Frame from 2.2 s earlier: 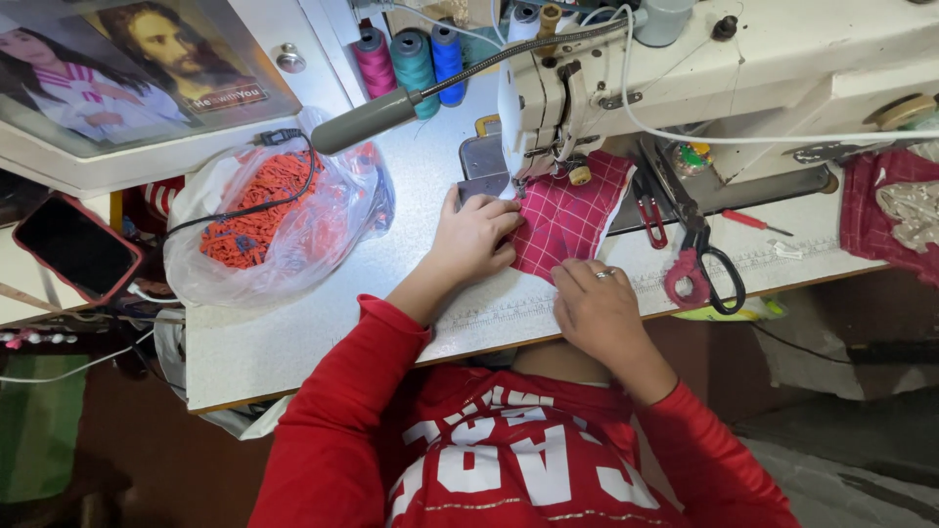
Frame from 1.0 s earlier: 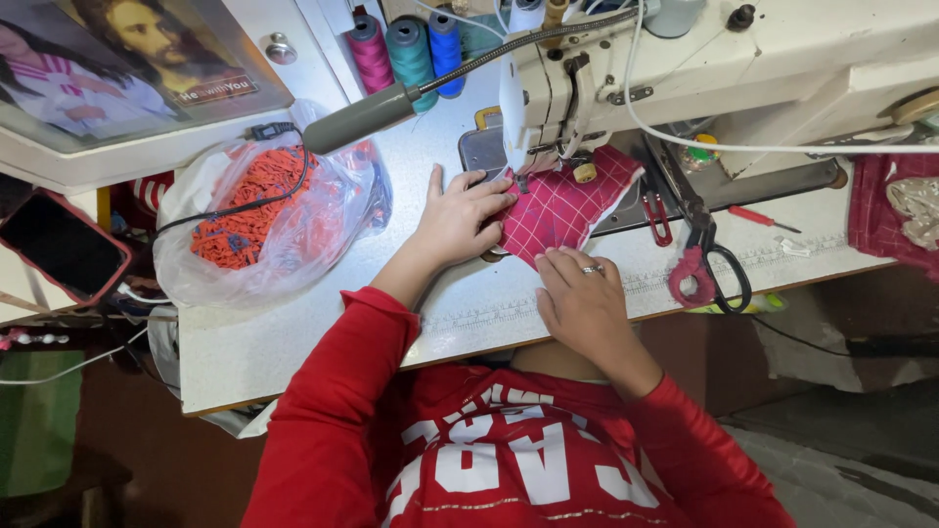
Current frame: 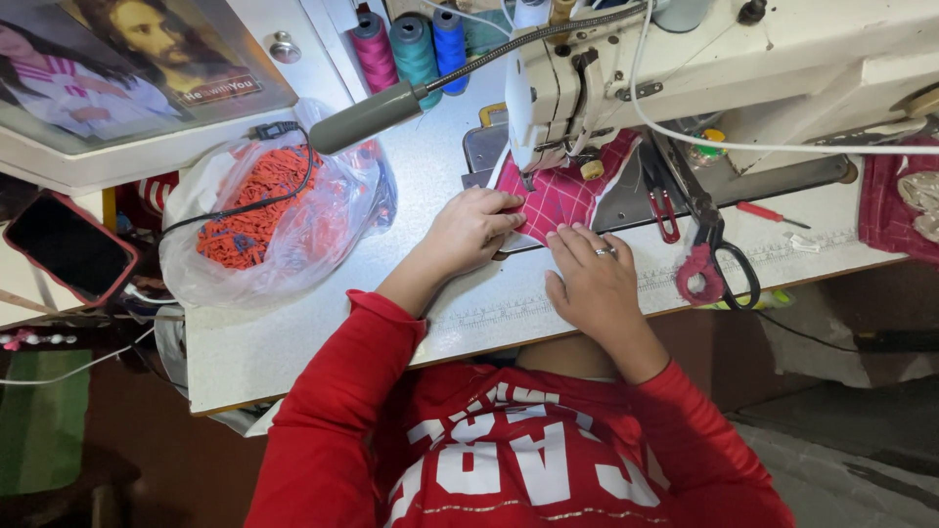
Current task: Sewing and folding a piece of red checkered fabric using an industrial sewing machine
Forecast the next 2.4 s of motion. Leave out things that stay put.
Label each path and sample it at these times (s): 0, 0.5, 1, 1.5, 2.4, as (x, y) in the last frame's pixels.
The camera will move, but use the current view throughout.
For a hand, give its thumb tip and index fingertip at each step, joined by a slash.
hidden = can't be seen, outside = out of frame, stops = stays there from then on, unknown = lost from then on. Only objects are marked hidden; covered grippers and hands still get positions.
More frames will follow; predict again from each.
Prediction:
red checkered fabric piece: (560, 191) (545, 177) (524, 164) (507, 141) (480, 111)
left hand: (510, 231)/(519, 225) (509, 217)/(515, 204) (505, 207)/(515, 191) (492, 154)/(495, 147) (494, 161)/(488, 137)
right hand: (550, 272)/(548, 236) (550, 249)/(547, 213) (551, 231)/(545, 195) (547, 226)/(547, 179) (552, 206)/(566, 163)

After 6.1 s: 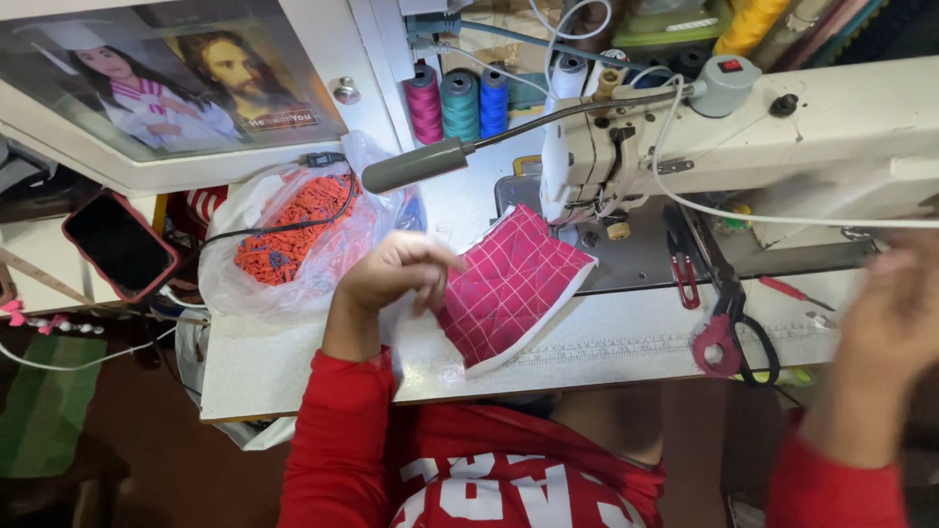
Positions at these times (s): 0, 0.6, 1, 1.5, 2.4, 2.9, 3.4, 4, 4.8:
red checkered fabric piece: (511, 286) (532, 334) (542, 334) (518, 333) (601, 302) (603, 300) (600, 300) stops
left hand: (449, 282)/(468, 270) (540, 282)/(551, 256) (550, 289)/(550, 251) (543, 287)/(547, 252) (547, 279)/(547, 253) (546, 280)/(546, 256) (547, 283)/(549, 255) (531, 274)/(543, 256) (525, 270)/(547, 262)

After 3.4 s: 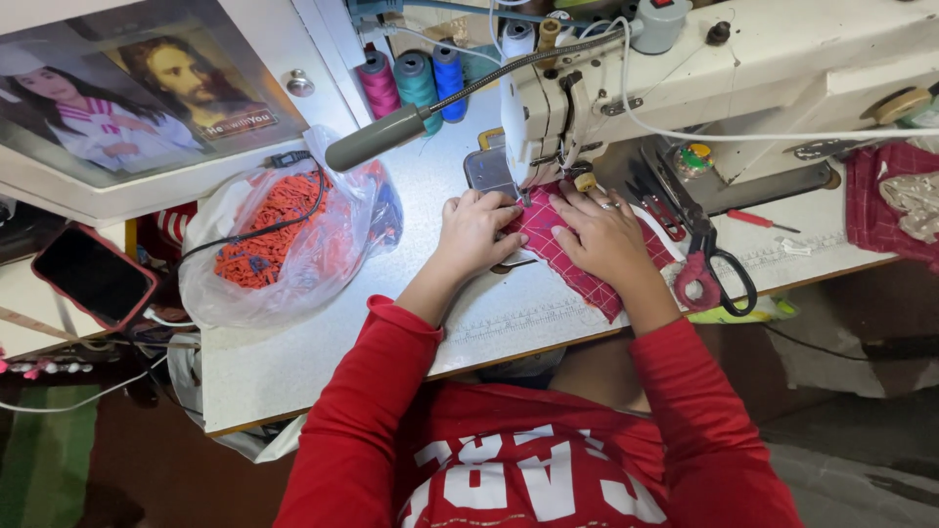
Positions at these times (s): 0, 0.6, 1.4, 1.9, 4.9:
red checkered fabric piece: (575, 249) (576, 243) (570, 246) (576, 249) (592, 236)
left hand: (521, 240)/(520, 214) (506, 235)/(515, 216) (499, 232)/(519, 222) (502, 236)/(518, 224) (515, 225)/(513, 210)
right hand: (558, 232)/(551, 201) (594, 210)/(586, 190) (572, 223)/(563, 207) (571, 225)/(562, 211) unknown

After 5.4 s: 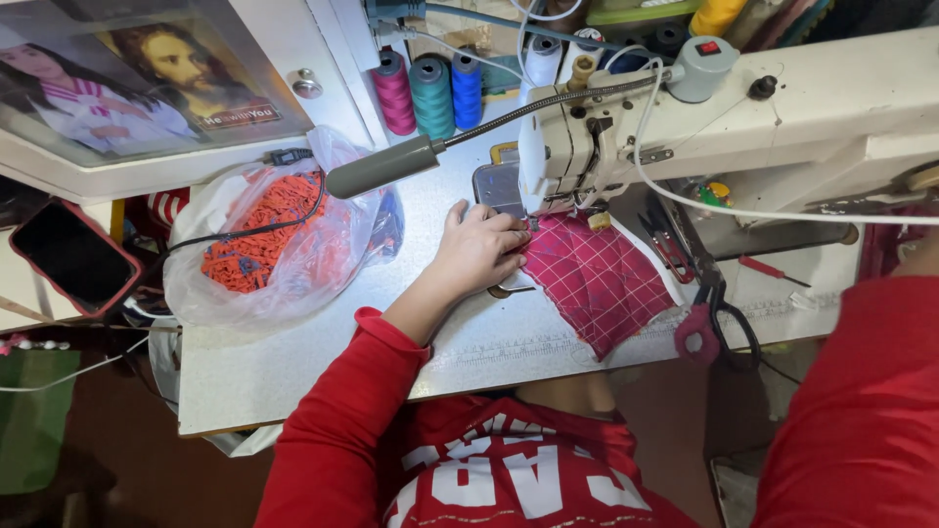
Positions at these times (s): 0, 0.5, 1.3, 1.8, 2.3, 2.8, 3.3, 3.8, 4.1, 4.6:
red checkered fabric piece: (599, 279) (597, 287) (594, 280) (592, 280) (595, 278) (591, 264) (586, 256) (583, 250) (579, 244) (578, 233)
left hand: (520, 259)/(521, 241) (520, 266)/(526, 251) (530, 286)/(529, 278) (523, 278)/(517, 282) (522, 271)/(518, 272) (515, 257)/(518, 247) (517, 269)/(523, 258) (517, 269)/(525, 255) (517, 265)/(524, 246) (514, 246)/(521, 223)

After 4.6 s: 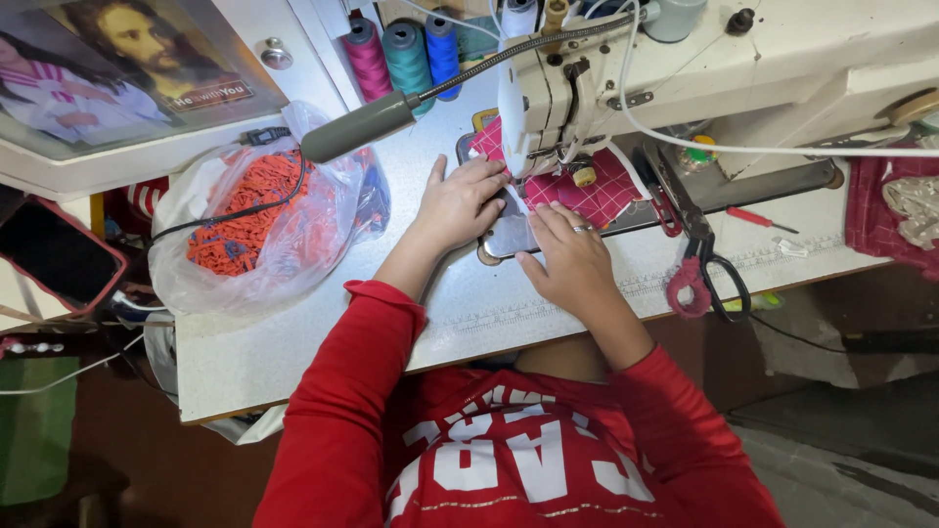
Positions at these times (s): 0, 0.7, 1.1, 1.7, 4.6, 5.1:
red checkered fabric piece: (565, 185) (565, 187) (565, 188) (566, 189) (510, 249) (490, 281)
left hand: (502, 204)/(508, 180) (504, 221)/(506, 199) (549, 253)/(552, 228) (541, 233)/(546, 222) (507, 248)/(497, 234) (507, 265)/(504, 223)
right hand: (521, 258)/(531, 216) (592, 220)/(587, 204) (605, 215)/(601, 202) (643, 195)/(650, 180) unknown

